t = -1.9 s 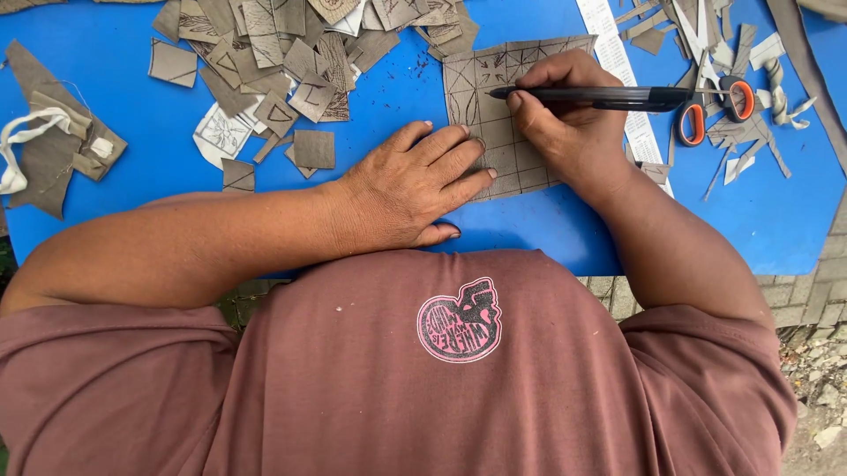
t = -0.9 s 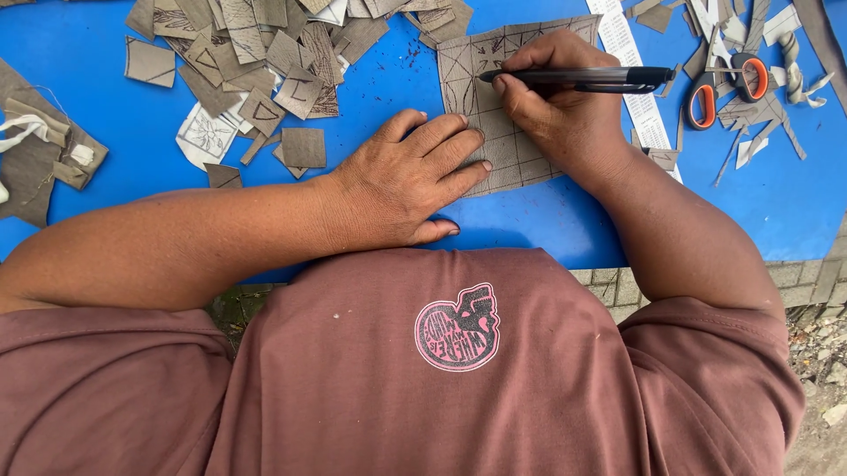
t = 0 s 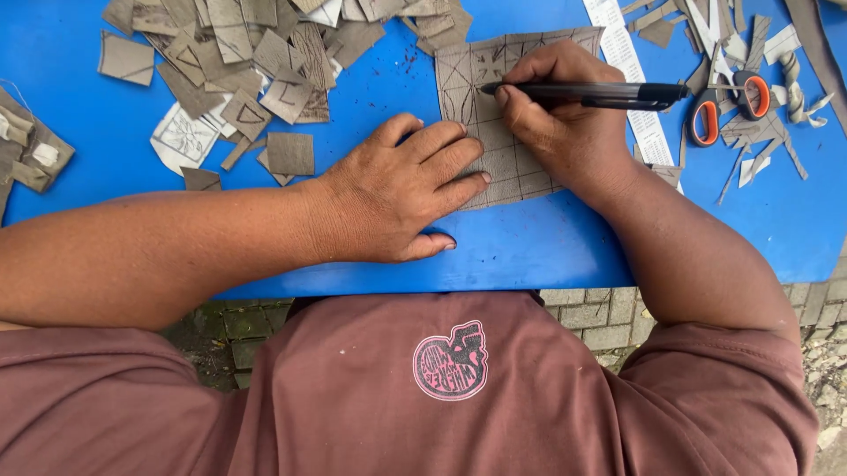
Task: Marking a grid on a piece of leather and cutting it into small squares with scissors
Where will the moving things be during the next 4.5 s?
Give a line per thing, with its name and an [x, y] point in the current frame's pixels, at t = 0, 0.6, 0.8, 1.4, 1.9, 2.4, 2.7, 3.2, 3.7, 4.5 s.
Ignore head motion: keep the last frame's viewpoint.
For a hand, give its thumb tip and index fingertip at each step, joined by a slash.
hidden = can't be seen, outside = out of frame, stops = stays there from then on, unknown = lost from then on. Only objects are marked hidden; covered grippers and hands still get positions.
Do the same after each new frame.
black ballpoint pen: [584, 93] [598, 83] [594, 83] [606, 99] [589, 88] [588, 87] [589, 85] [599, 83] [611, 73] [586, 73]
grey leather sheet with grid on one side: [513, 122] [513, 122] [513, 122] [517, 101] [500, 103] stops
left hand: [445, 244]/[482, 175] [447, 238]/[484, 173] [446, 239]/[485, 174] [444, 222]/[459, 147] [447, 252]/[474, 167] [445, 248]/[478, 160] stops
right hand: [505, 83]/[515, 79] [514, 86]/[522, 87] [512, 88]/[518, 88] [519, 94]/[528, 95] [508, 82]/[517, 79] [505, 85]/[514, 84] [505, 85]/[515, 84] [515, 92]/[524, 89] [524, 63]/[536, 61] [508, 60]/[515, 58]

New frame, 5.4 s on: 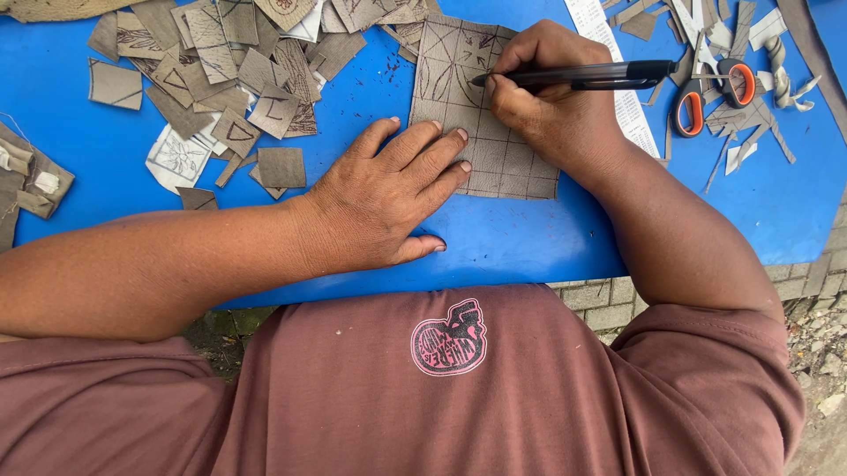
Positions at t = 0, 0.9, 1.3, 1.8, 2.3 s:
black ballpoint pen: [573, 75] [628, 61] [623, 73] [585, 74] [558, 84]
grey leather sheet with grid on one side: [484, 110] [484, 110] [472, 128] [438, 132] [437, 127]
left hand: [437, 248]/[467, 166] [436, 237]/[462, 170] [432, 168]/[417, 65] [379, 116]/[411, 82] [358, 117]/[407, 88]
right hand: [496, 78]/[503, 77] [541, 32]/[538, 24] [523, 59]/[539, 37] [542, 38]/[543, 4] [512, 61]/[521, 20]

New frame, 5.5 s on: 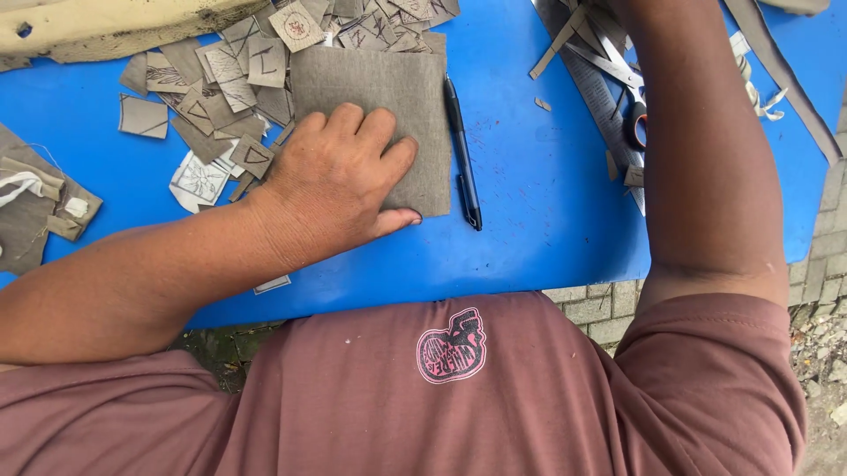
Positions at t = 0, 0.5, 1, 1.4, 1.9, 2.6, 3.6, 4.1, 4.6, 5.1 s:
black ballpoint pen: [462, 152] [462, 152] [462, 152] hidden hidden [436, 161] [468, 201] [481, 64] stops
grey leather sheet with grid on one side: [372, 132] [367, 111] [367, 123] [326, 53] [319, 69] stops
black perforated leather piece with gridded backing: hidden hidden hidden [502, 129] [520, 112] [525, 105] [484, 149] [458, 179] [417, 214] [407, 193]
scissors with orange and black handles: [630, 79] [630, 79] [630, 79] [630, 79] [630, 79] [630, 79] [630, 79] [629, 78] [592, 121] [463, 153]
left hand: [413, 222]/[391, 153] [432, 209]/[414, 84] [410, 243]/[442, 153] [384, 113]/[406, 100] [435, 198]/[472, 171] [438, 168]/[452, 174] [450, 181]/[462, 186] [447, 217]/[472, 167] [419, 193]/[413, 159] [424, 135]/[432, 72]

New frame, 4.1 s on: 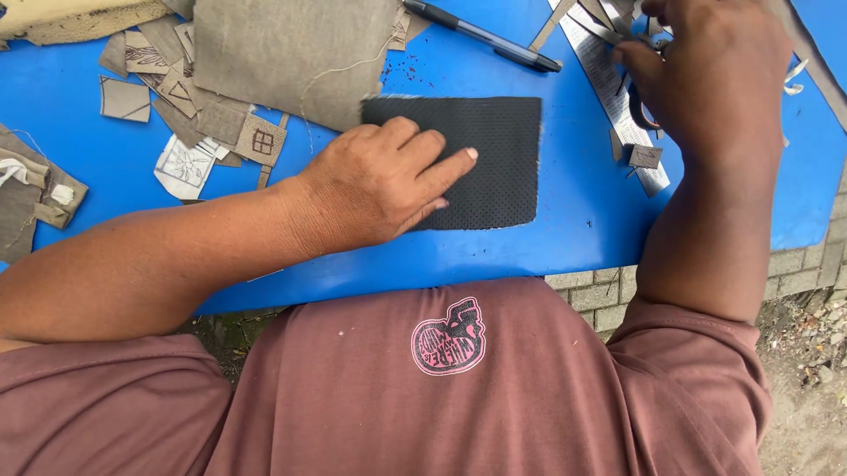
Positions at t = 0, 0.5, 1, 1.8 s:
black perforated leather piece with gridded backing: [453, 163] [412, 200] [399, 178] [348, 87]
scissors with orange and black handles: [633, 50] [589, 94] [451, 125] [547, 86]
left hand: [443, 202]/[467, 150] [414, 178]/[406, 142] [414, 116]/[422, 48] [323, 48]/[344, 2]
right hand: [626, 49]/[647, 17] [573, 97]/[575, 67] [460, 144]/[480, 118] [563, 174]/[570, 123]

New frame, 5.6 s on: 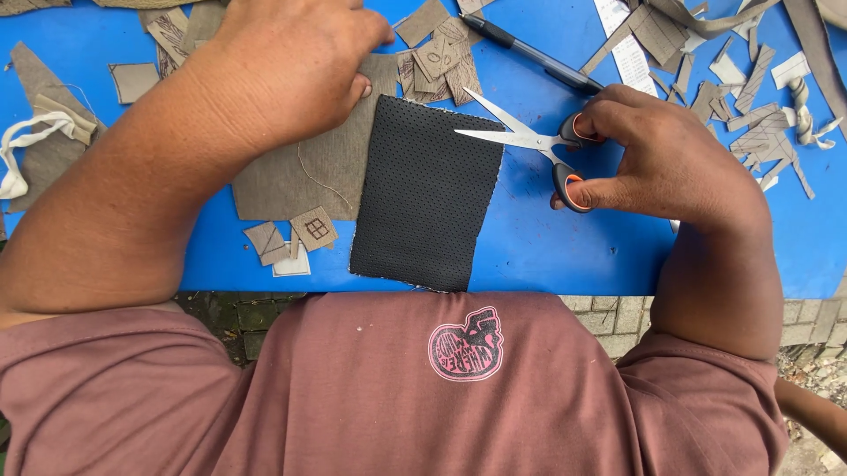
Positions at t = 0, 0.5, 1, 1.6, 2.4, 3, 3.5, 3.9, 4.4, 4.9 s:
grey leather sheet with grid on one side: [311, 145] [381, 76] outside stops
scissors with orange and black handles: [543, 143] [542, 144] [534, 156] [527, 155] [530, 139] stops
pile of small doodled leather squares: [423, 59] [423, 59] [423, 59] [350, 88] [403, 70] [405, 70] [408, 69] [411, 76] [408, 82] [395, 65]
right hand: [570, 199]/[577, 139] [575, 195]/[580, 140] [566, 204]/[566, 146] [558, 201]/[559, 148] [537, 197]/[566, 137] [558, 187]/[564, 132] stops

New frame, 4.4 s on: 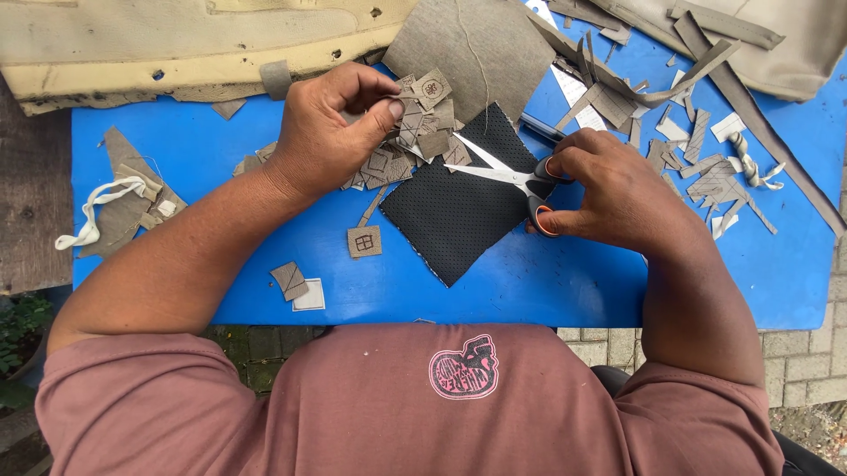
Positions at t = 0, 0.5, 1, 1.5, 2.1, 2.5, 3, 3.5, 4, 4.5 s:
scissors with orange and black handles: [517, 178] [518, 179] [509, 177] [489, 188] [488, 188] [485, 189] [491, 187] [516, 158] [506, 167] [503, 171]
pile of small doodled leather squares: [408, 130] [398, 114] stops
small grey leather square: [404, 95] [406, 110] [420, 128] [440, 144] [440, 151] [440, 153] [443, 151] [439, 141] stops
left hand: [399, 104]/[397, 92] [395, 115]/[408, 66] [418, 134]/[419, 131] [441, 154]/[447, 145] [443, 161]/[452, 155] [445, 163]/[451, 161] [443, 160]/[449, 159] [381, 123]/[379, 86] [395, 125]/[398, 101] [395, 129]/[398, 100]
right hand: [541, 222]/[547, 176] [542, 223]/[548, 177] [512, 236]/[543, 193] [490, 236]/[513, 204] [489, 236]/[516, 212] [484, 239]/[511, 214] [488, 224]/[518, 216] [517, 215]/[542, 179] stops

